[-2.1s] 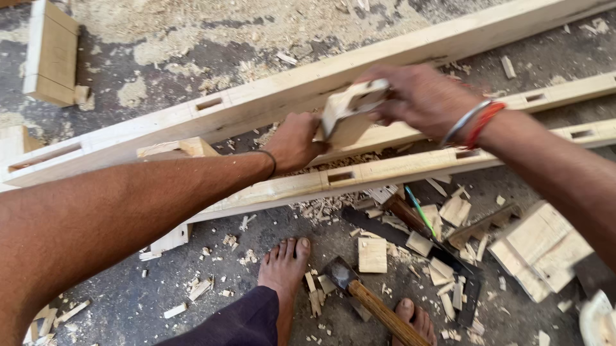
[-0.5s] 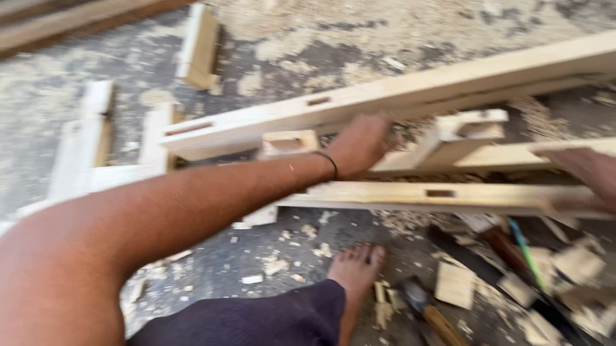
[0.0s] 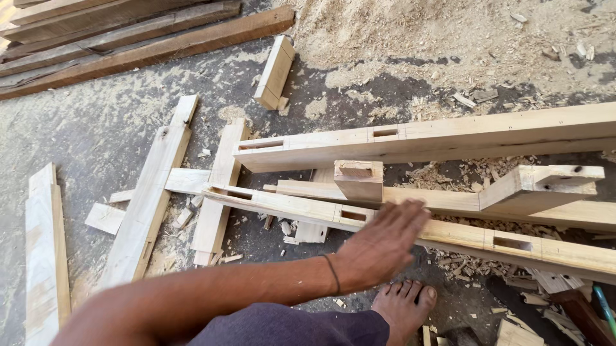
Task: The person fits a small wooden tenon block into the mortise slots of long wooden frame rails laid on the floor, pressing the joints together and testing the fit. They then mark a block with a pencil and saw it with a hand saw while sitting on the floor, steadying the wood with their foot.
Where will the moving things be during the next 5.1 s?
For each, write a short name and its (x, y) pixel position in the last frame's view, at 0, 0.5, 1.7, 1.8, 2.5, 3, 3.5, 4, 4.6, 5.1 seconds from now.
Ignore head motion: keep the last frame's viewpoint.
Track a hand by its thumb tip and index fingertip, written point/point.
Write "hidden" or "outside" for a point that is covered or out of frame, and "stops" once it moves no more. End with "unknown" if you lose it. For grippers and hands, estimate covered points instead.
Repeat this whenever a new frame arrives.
long wooden rail with mortise slots: (549, 253) (571, 259) (519, 243) (516, 241) (485, 225) (429, 217) (523, 231) (524, 231) (525, 239) (522, 238)
long mortised rail with upright blocks: (568, 211) (568, 211) (568, 211) (568, 211) (568, 211) (461, 198) (418, 196) (431, 194) (420, 203) (431, 195)
wooden tenon block with two dark holes: (539, 188) (539, 188) (539, 188) (539, 188) (539, 188) (406, 176) (338, 170) stops
left hand: (410, 250)/(423, 207) (434, 238)/(457, 198) (404, 244)/(415, 209) (404, 242)/(413, 209) (393, 231)/(400, 197) (338, 220)/(349, 193) (289, 213)/(290, 189) (294, 218)/(294, 180) (339, 233)/(341, 202) (384, 233)/(390, 201)
right hand: (426, 284)/(415, 266) (554, 285)/(551, 237) (614, 279)/(607, 225) outside/(604, 223) (573, 260)/(571, 222) (510, 247)/(502, 206) (444, 230)/(435, 204) (594, 280)/(585, 213) outside outside

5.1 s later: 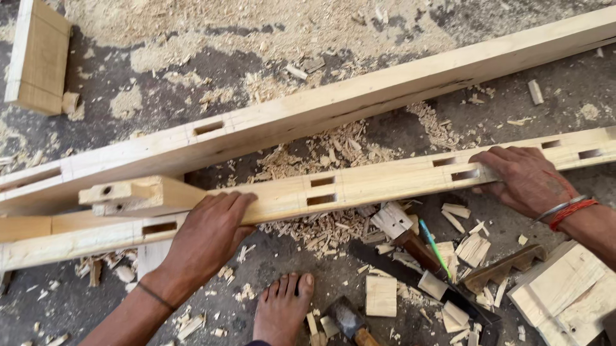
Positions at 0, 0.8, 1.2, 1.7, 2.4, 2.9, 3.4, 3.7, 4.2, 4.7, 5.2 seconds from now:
long wooden rail with mortise slots: (371, 192) (361, 205) (331, 179) (323, 161) (344, 174) (387, 191) stops
plain pale wooden tenon block: hidden hidden (562, 286) (562, 286) (565, 275) outside outside (491, 329) (421, 324) (376, 344) (388, 340)
left hand: (251, 234)/(249, 196) (253, 252)/(254, 224) (284, 274)/(273, 264) (283, 258)/(273, 242) (266, 207)/(276, 184) (364, 246)/(370, 188) (421, 327)/(414, 286) (410, 295)/(400, 267) (378, 255)/(346, 281) (358, 288)/(318, 297) (358, 279)/(330, 301)
right hand: (484, 190)/(478, 161) (491, 198)/(475, 163) (539, 221)/(543, 189) outside (536, 289)/(511, 255) (584, 275)/(585, 236) (516, 249)/(487, 223) (497, 268)/(468, 228) (464, 278)/(442, 293) (443, 299)/(427, 304) (450, 291)/(445, 310)

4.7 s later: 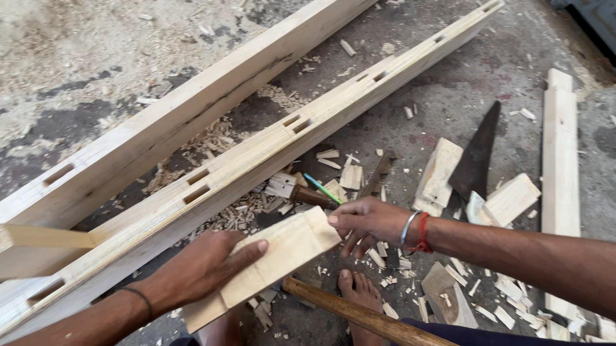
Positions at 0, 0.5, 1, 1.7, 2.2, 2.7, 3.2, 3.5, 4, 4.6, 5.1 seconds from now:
plain pale wooden tenon block: (265, 266) (264, 265) (280, 241) (405, 140) (453, 105) (440, 122) (346, 141) stops
wooden tenon block with a dark knot: (438, 178) (438, 178) (438, 178) (438, 178) (438, 178) (438, 178) (438, 178) (438, 178) (413, 195) (259, 186) (206, 220)
left hand: (263, 245)/(242, 273) (261, 238)/(253, 271) (241, 255)/(247, 239) (191, 243)/(191, 245) (177, 246)/(175, 246) (180, 242)/(177, 247) (211, 266)/(202, 268) (216, 281)/(209, 280) (209, 254)/(205, 252) (276, 218)/(276, 184) (266, 211)/(269, 205)
right hand: (331, 219)/(333, 233) (340, 213)/(347, 230) (354, 199)/(352, 212) (442, 127)/(435, 138) (474, 120)/(467, 131) (434, 174)/(430, 183) (427, 218)/(415, 193) (424, 239)/(407, 211) (426, 210)/(416, 178) (328, 98)/(344, 134) (314, 134)/(329, 158)

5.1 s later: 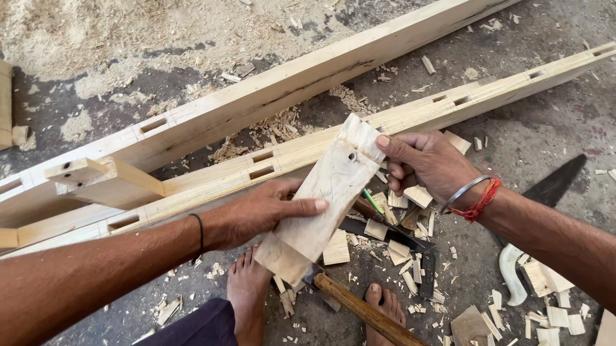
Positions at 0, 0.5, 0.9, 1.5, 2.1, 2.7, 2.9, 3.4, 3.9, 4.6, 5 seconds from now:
wooden tenon block with a dark knot: (322, 199) (298, 83) (309, 84) (299, 132) (302, 150) (300, 160) (295, 160) (297, 142) (257, 105) (255, 126) (255, 124)
left hand: (324, 205)/(321, 201) (314, 121)/(307, 105) (318, 118)/(313, 97) (314, 158)/(312, 125) (297, 114)/(306, 116) (294, 119)/(293, 125) (290, 114)/(287, 120) (291, 98)/(285, 91) (276, 135)/(261, 95) (262, 171)/(264, 150) (259, 170)/(264, 151)
right hand: (385, 143)/(393, 170) (396, 129)/(388, 118) (353, 150)/(340, 134) (344, 187)/(330, 170) (350, 194)/(347, 178) (352, 197)/(345, 181) (349, 197)/(341, 183) (357, 184)/(342, 169) (311, 150)/(299, 133) (294, 157)/(287, 136) (293, 158)/(288, 139)

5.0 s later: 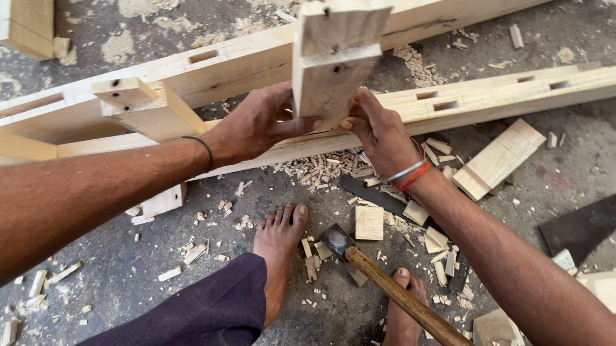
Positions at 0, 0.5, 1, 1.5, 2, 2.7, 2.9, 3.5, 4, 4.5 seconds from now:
wooden tenon block with a dark knot: (335, 69) (320, 71) (318, 71) (321, 66) (321, 69) (321, 71) (322, 70) (323, 69) stops
green and blue pencil: (443, 186) (443, 186) (443, 186) (445, 166) (398, 176) (380, 169) (382, 169) (379, 170) (379, 171) (371, 174)
right hand: (346, 120)/(346, 98) (339, 124)/(344, 95) (415, 149)/(422, 165) (421, 156)/(425, 160) (351, 148)/(345, 133) (345, 147)/(338, 131) stops

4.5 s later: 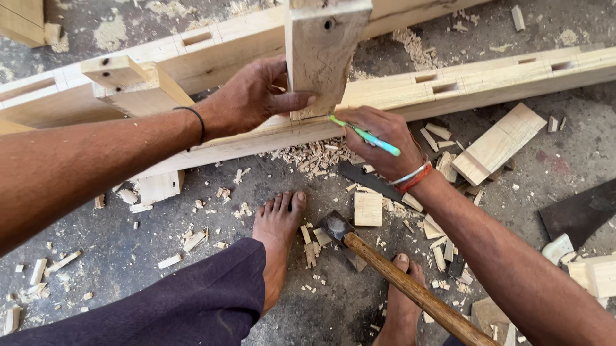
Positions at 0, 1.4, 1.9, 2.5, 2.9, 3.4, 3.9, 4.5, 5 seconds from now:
wooden tenon block with a dark knot: (323, 48) (327, 47) (327, 45) (328, 27) (338, 54) (341, 32) (336, 31) (337, 31) (328, 36)
green and blue pencil: (366, 136) (331, 146) (331, 146) (408, 113) (376, 53) (389, 22) (382, 21) (382, 22) (373, 27)
left hand: (310, 102)/(312, 84) (311, 99)/(311, 83) (311, 100)/(311, 82) (316, 89)/(312, 80) (301, 15)/(321, 62) (328, 57)/(312, 44) (321, 58)/(299, 47) (319, 56)/(296, 47) (307, 57)/(294, 49)
right hand: (344, 131)/(336, 117) (315, 142)/(309, 123) (315, 142)/(309, 123) (389, 89)/(365, 101) (352, 65)/(344, 25) (354, 40)/(369, 42) (350, 40)/(367, 45) (351, 40)/(370, 48) (344, 42)/(359, 51)

